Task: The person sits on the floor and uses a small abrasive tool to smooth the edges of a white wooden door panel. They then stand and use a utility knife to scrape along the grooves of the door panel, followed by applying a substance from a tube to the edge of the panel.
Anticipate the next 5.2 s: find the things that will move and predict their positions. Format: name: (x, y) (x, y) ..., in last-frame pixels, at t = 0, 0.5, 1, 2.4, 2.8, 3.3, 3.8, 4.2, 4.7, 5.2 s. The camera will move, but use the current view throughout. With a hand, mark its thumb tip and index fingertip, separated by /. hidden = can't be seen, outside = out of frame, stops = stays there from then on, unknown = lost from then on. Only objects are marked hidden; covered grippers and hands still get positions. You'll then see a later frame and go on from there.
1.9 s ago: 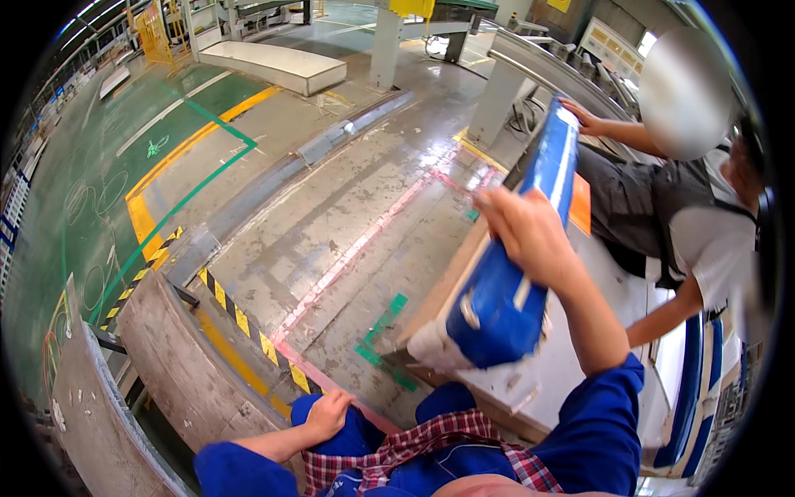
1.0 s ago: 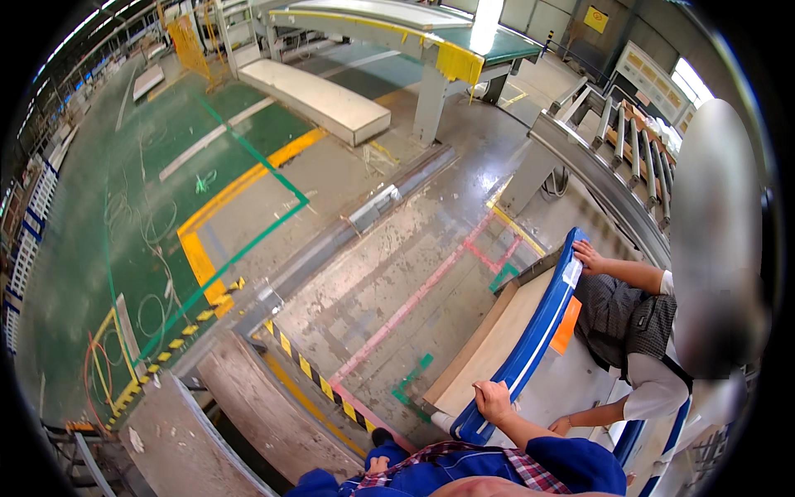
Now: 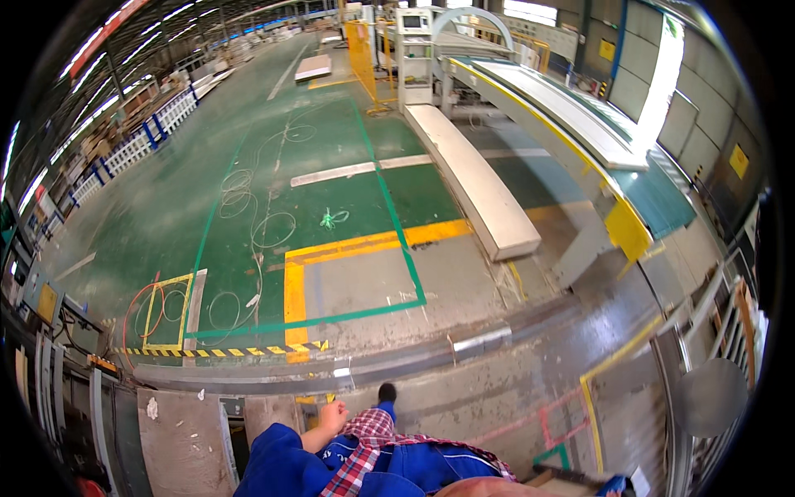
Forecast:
white-handled scraper knife: hidden hidden hidden (523, 109) (513, 106) (532, 99) (535, 91) (546, 90) stops
left hand: (346, 412)/(342, 407) (383, 284)/(378, 282) (409, 217)/(406, 217) (473, 105)/(471, 105) (473, 101)/(472, 102) (499, 84)/(498, 85) (525, 91)/(525, 92) (541, 93)/(541, 93) (540, 88)/(540, 88) (538, 86)/(538, 87)
right hand: (490, 441)/(492, 445) (494, 365)/(494, 370) (512, 303)/(514, 306) (522, 108)/(521, 109) (513, 105)/(513, 107) (530, 98)/(534, 99) (533, 91)/(539, 92) (544, 90)/(547, 90) (549, 95)/(550, 93) (550, 96)/(550, 93)

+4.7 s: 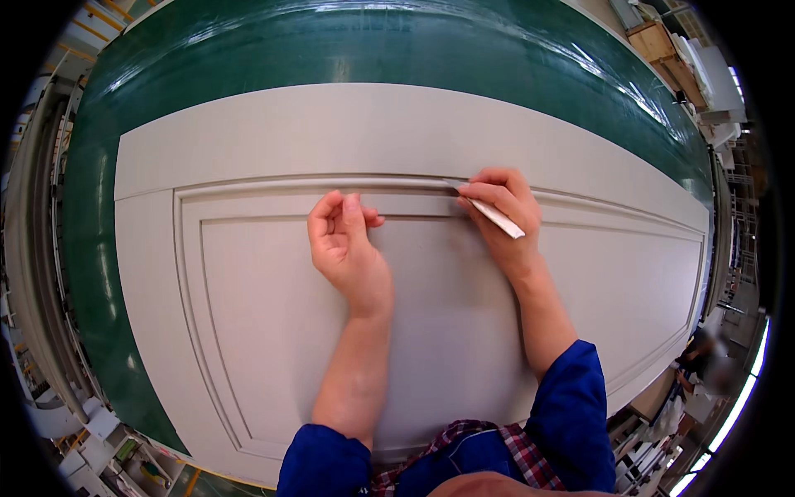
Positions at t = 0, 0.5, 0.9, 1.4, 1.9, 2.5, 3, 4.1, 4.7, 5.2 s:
white-handled scraper knife: (491, 214) (484, 208) (483, 209) (488, 199) (485, 197) (483, 191) (486, 187) (485, 204) stops
left hand: (348, 201)/(341, 194) (326, 208)/(325, 202) (334, 209)/(333, 204) (349, 208)/(347, 202) (360, 208)/(358, 202) (366, 209)/(361, 204) (366, 209)/(361, 203) (370, 210)/(365, 204) stops

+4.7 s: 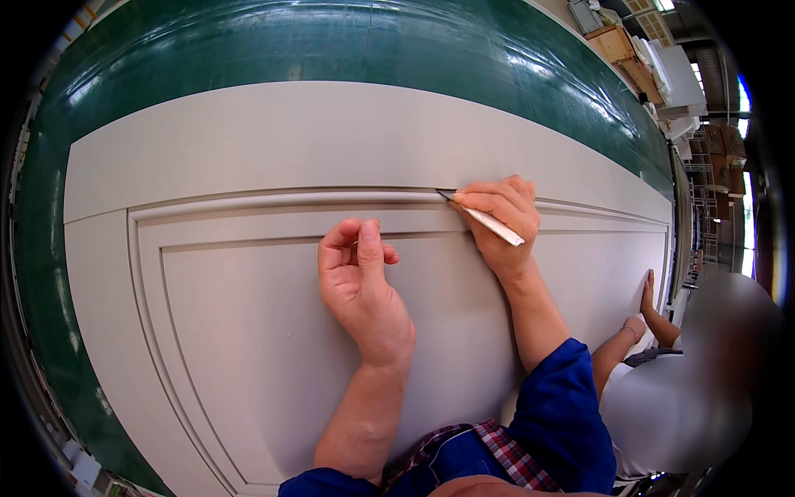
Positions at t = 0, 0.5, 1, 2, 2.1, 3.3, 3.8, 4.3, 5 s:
white-handled scraper knife: (486, 220) (483, 218) (492, 199) (498, 215) (494, 224) outside outside outside outside
left hand: (367, 228)/(359, 221) (372, 228)/(364, 222) (367, 228)/(359, 221) (442, 226)/(451, 219) (439, 231)/(448, 225) outside outside outside outside
right hand: (460, 201)/(463, 199) (455, 201)/(458, 200) (452, 197)/(456, 194) (490, 228)/(474, 204) (495, 231)/(476, 212) outside outside outside outside

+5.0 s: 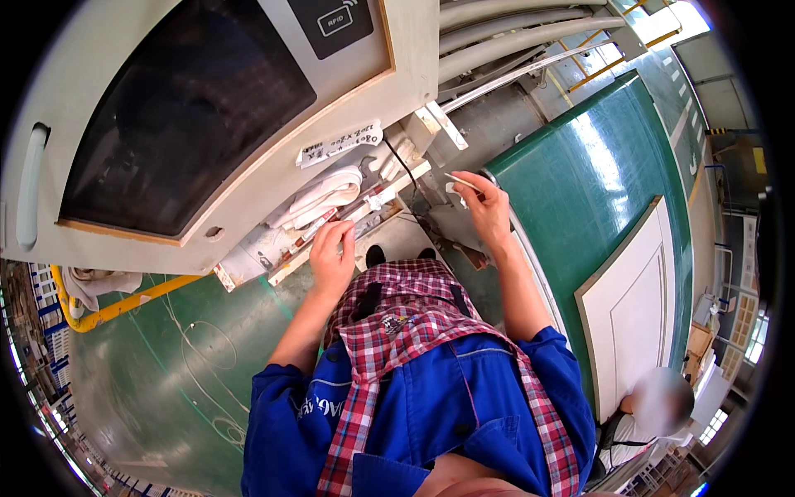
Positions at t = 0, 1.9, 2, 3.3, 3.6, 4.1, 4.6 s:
white-handled scraper knife: (463, 183) (470, 196) (467, 196) (470, 192) (476, 188) (470, 234) (527, 277)
left hand: (351, 231)/(351, 224) (361, 185)/(362, 178) (362, 186)/(363, 178) (377, 185)/(379, 177) (375, 187)/(377, 178) (378, 179)/(379, 173) (370, 166)/(368, 160)
right hand: (459, 188)/(457, 176) (469, 201)/(473, 191) (467, 200)/(470, 190) (473, 202)/(473, 192) (479, 192)/(478, 189) (472, 247)/(473, 237) (524, 282)/(527, 275)

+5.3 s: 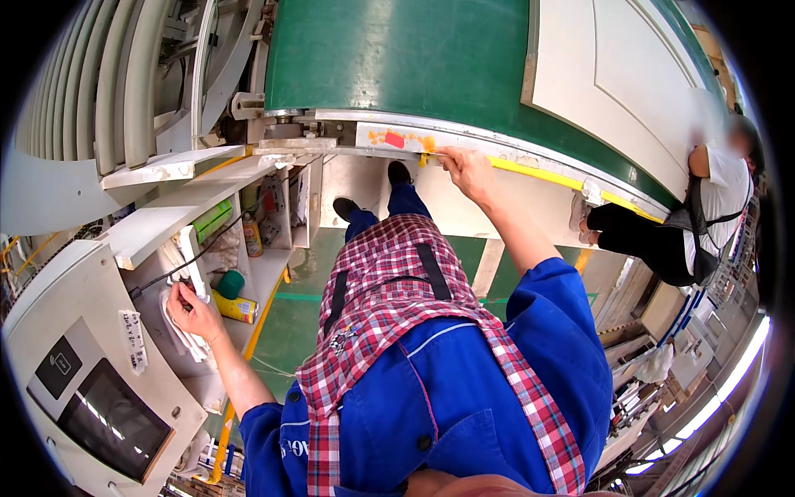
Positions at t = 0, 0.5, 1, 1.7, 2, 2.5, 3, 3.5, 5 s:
white-handled scraper knife: (434, 154) (432, 165) (433, 163) (420, 139) (453, 146) (482, 210) (581, 243) (620, 252) (413, 153)
left hand: (180, 286)/(176, 284) (179, 286)/(174, 283) (180, 283)/(174, 280) (184, 281)/(179, 278) (186, 278)/(181, 275) (178, 269)/(171, 264) (426, 234)/(431, 218) (616, 245)/(612, 237) (374, 257)/(374, 254)
right hand: (442, 161)/(436, 151) (434, 169)/(432, 160) (435, 167)/(434, 158) (414, 148)/(427, 141) (440, 150)/(443, 153) (460, 216)/(455, 210) (585, 257)/(570, 256) (623, 259)/(613, 258) (422, 159)/(422, 151)

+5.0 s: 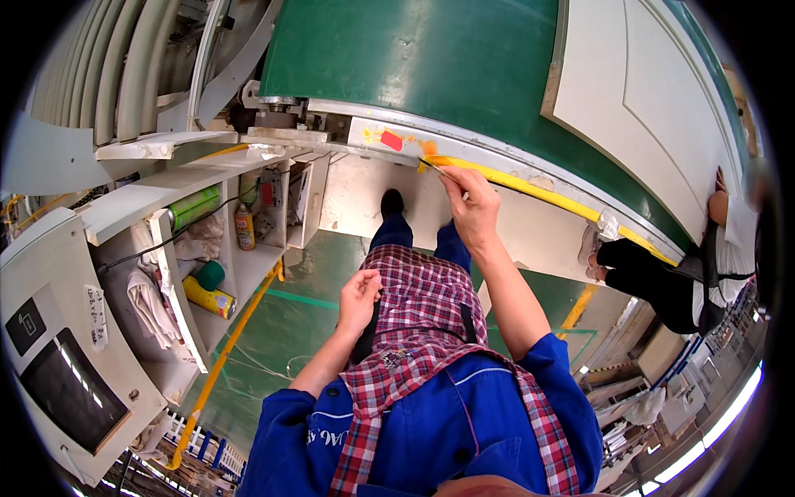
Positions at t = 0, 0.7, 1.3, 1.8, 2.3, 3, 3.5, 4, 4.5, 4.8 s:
white-handled scraper knife: (436, 169) (438, 160) (435, 171) (425, 153) (376, 111) (373, 121) (374, 124) (366, 127) (368, 109) (371, 119)
left hand: (379, 278)/(380, 274) (377, 272)/(378, 269) (382, 271)/(384, 267) (370, 272)/(372, 268) stops
right hand: (445, 177)/(446, 168) (447, 166)/(448, 162) (438, 178)/(439, 174) (426, 155)/(428, 152) (376, 114)/(376, 112) (383, 133)/(377, 124) (383, 136)/(376, 125) (370, 150)/(367, 130) (384, 117)/(383, 114) (387, 135)/(381, 126)

